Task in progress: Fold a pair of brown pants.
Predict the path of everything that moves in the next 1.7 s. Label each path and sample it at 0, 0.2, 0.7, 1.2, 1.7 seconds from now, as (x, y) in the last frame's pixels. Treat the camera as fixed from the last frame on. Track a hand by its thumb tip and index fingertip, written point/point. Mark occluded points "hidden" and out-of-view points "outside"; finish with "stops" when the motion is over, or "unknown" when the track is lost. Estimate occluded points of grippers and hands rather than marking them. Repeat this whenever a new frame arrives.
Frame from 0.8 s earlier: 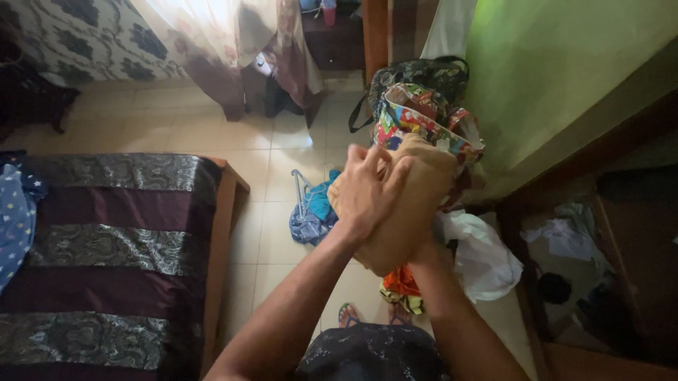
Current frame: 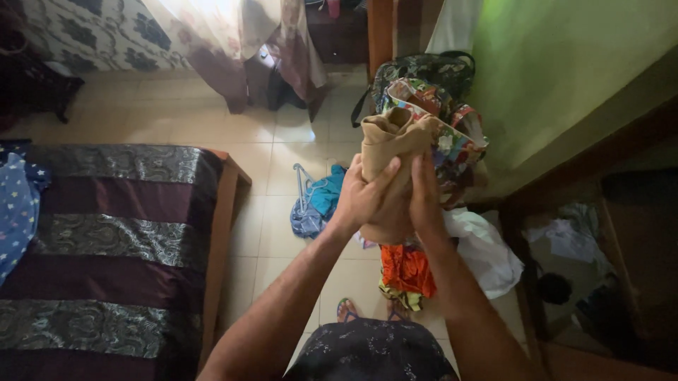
brown pants: (394, 178) (392, 181) (391, 192) (379, 196) (354, 198)
left hand: (396, 164)/(391, 155) (388, 162)/(386, 160) (370, 165)/(374, 163) (342, 159)/(344, 154) (333, 162)/(330, 164)
right hand: (423, 162)/(421, 145) (415, 164)/(424, 146) (413, 134)/(414, 136) (422, 121)/(422, 146) (369, 202)/(379, 188)

